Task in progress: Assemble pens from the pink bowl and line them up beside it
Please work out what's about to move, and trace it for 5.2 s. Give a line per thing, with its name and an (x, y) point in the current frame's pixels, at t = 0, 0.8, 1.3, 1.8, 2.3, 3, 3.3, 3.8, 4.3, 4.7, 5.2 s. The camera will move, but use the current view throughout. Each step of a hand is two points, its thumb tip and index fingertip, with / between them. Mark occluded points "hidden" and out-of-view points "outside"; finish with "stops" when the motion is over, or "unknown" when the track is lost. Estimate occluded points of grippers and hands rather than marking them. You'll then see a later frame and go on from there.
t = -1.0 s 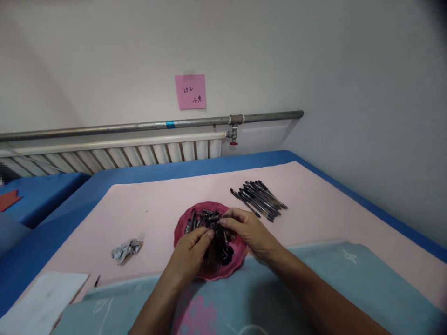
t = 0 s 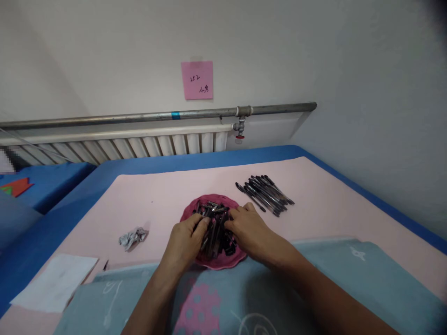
black capped pen: (207, 218) (209, 217) (220, 221) (217, 217) (262, 180) hidden hidden hidden hidden hidden hidden
thin pen refill: hidden hidden hidden hidden hidden hidden hidden (221, 206) (224, 200) (244, 198) (244, 199)
clear and black pen cap: hidden (234, 212) (231, 206) (224, 207) (256, 172) hidden hidden hidden hidden hidden hidden
left hand: (208, 218)/(209, 230) (209, 218)/(210, 229) (221, 223)/(218, 237) (210, 219)/(217, 220) (212, 215)/(213, 212) (205, 222)/(211, 223) (196, 220)/(201, 218) (201, 221)/(203, 223) (204, 221)/(205, 222) (213, 220)/(218, 212) (217, 224)/(225, 217)
right hand: (232, 227)/(230, 233) (237, 215)/(229, 206) (233, 205)/(234, 197) (219, 220)/(218, 212) (267, 186)/(260, 181) (231, 224)/(227, 226) (234, 230)/(228, 231) (234, 219)/(222, 215) (236, 215)/(226, 208) (242, 202)/(243, 201) (248, 196)/(249, 197)

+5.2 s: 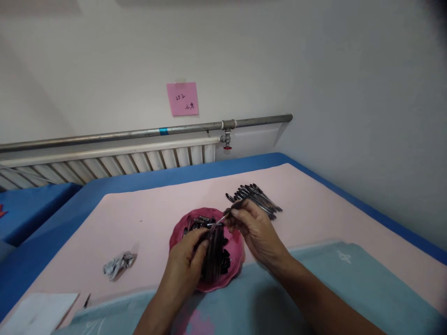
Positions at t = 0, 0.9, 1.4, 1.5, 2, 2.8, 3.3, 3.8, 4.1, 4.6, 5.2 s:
clear pen with black grip: (206, 234) (211, 234) (203, 219) (198, 226) (190, 227) (190, 229) (185, 228) stops
left hand: (206, 241)/(214, 232) (206, 240)/(213, 231) (201, 232)/(203, 222) (200, 232)/(199, 221) (192, 224)/(192, 226) (192, 227)/(191, 222) (191, 225)/(185, 223) (187, 225)/(182, 223) stops
right hand: (233, 209)/(234, 211) (236, 209)/(236, 211) (233, 208)/(228, 206) (235, 209)/(230, 209) (227, 235)/(227, 241) (216, 238)/(210, 238) (212, 240)/(206, 241) (210, 239)/(205, 238) (211, 241)/(205, 239) (208, 240)/(205, 238) (206, 245)/(205, 245)

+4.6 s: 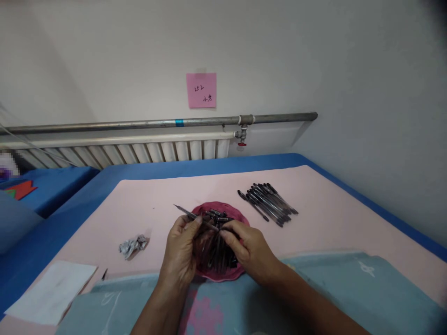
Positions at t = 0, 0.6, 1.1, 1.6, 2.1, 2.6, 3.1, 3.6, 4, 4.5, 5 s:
clear pen with black grip: (200, 221) (201, 220) (201, 220) (187, 218) (186, 218) (191, 209) (191, 210) (188, 209) (194, 210) (209, 218) (211, 220)
left hand: (204, 217)/(198, 217) (205, 216)/(198, 218) (205, 218)/(201, 217) (190, 211)/(190, 210) (190, 211)/(191, 211) (196, 211)/(198, 206) (196, 213)/(199, 207) (193, 209)/(196, 210) (196, 212)/(199, 218) (209, 220)/(214, 221) (210, 222)/(215, 229)
right hand: (222, 233)/(219, 231) (220, 238)/(218, 238) (220, 237)/(221, 246) (231, 227)/(220, 222) (218, 223)/(213, 223) (221, 221)/(217, 221) (220, 219)/(217, 224) (232, 210)/(228, 214) (227, 223)/(223, 226) (227, 192)/(227, 189) (222, 199)/(222, 194)

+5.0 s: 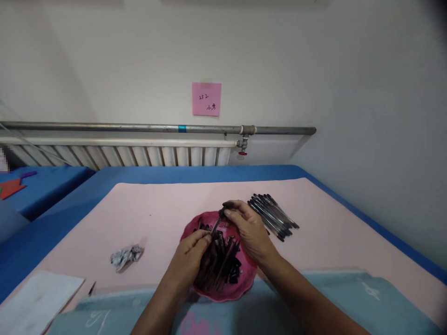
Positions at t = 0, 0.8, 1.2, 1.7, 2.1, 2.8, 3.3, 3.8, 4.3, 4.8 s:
clear pen with black grip: (212, 232) (204, 231) (203, 233) (204, 230) (206, 231) (210, 237) stops
left hand: (212, 235)/(216, 242) (208, 234)/(209, 229) (206, 231)/(209, 226) (207, 227)/(209, 230) (210, 230)/(212, 228) (215, 236)/(220, 237) (216, 238)/(217, 243) (218, 238)/(217, 244) (215, 238)/(221, 236) (215, 235)/(218, 235)
right hand: (226, 210)/(225, 205) (212, 229)/(213, 228) (209, 233)/(209, 234) (237, 228)/(231, 229) (234, 232)/(230, 233) (228, 226)/(223, 224) (227, 229)/(225, 219) (226, 229)/(225, 218) (221, 226)/(222, 227) (220, 225)/(219, 224)

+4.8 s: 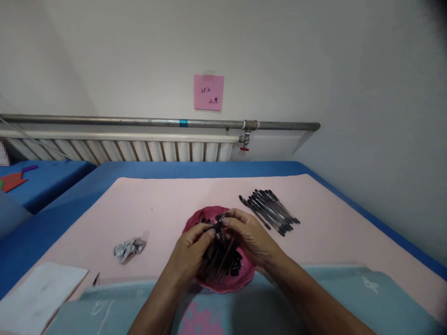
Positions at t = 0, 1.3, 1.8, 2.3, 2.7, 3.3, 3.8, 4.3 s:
clear pen with black grip: (213, 229) (213, 232) (204, 227) (193, 220) (193, 220) (199, 227) (202, 231) (202, 230)
clear and black pen cap: hidden hidden hidden hidden (217, 233) (227, 217) (223, 221) (212, 224)
silver pen tip cone: (219, 221) (221, 226) (214, 218) (202, 210) (200, 211) hidden hidden hidden
left hand: (217, 229)/(220, 229) (214, 233)/(222, 230) (206, 229)/(212, 227) (195, 223)/(200, 225) (194, 225)/(200, 226) (203, 231)/(209, 229) (204, 236)/(211, 236) (200, 240)/(209, 232)
right hand: (222, 219)/(221, 219) (222, 220)/(223, 226) (244, 229)/(243, 237) (243, 227)/(238, 233) (224, 239)/(218, 237) (234, 216)/(226, 211) (232, 221)/(221, 217) (229, 230)/(211, 225)

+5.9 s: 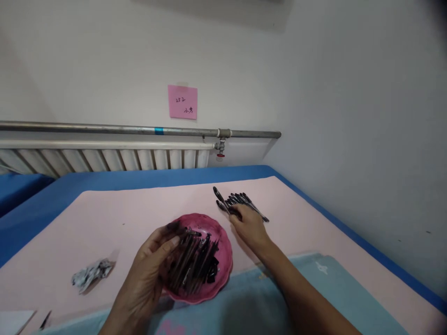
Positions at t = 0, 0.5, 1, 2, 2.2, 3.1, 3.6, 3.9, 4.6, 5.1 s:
clear pen with black grip: (225, 203) (238, 215) hidden hidden hidden hidden hidden hidden hidden hidden
clear pen barrel with black grip: hidden hidden hidden (182, 244) (182, 247) (181, 243) (179, 248) (182, 253) (169, 230) (164, 228)
thin pen refill: hidden hidden hidden (208, 233) (212, 220) (211, 223) (206, 234) hidden hidden hidden
left hand: (180, 236)/(177, 223) (178, 235)/(178, 226) (175, 242)/(180, 238) (178, 250)/(183, 244) (180, 246)/(187, 242) (178, 247)/(187, 241) (171, 254)/(184, 247) (182, 256)/(194, 251) (173, 231)/(175, 224) (171, 232)/(170, 224)
right hand: (233, 214)/(228, 211) (239, 219)/(236, 221) (213, 244)/(211, 250) (213, 236)/(209, 239) (220, 222)/(213, 219) (222, 222)/(214, 222) (218, 230)/(211, 229) (207, 243)/(197, 241) (215, 232)/(211, 231) (216, 251)/(215, 259)

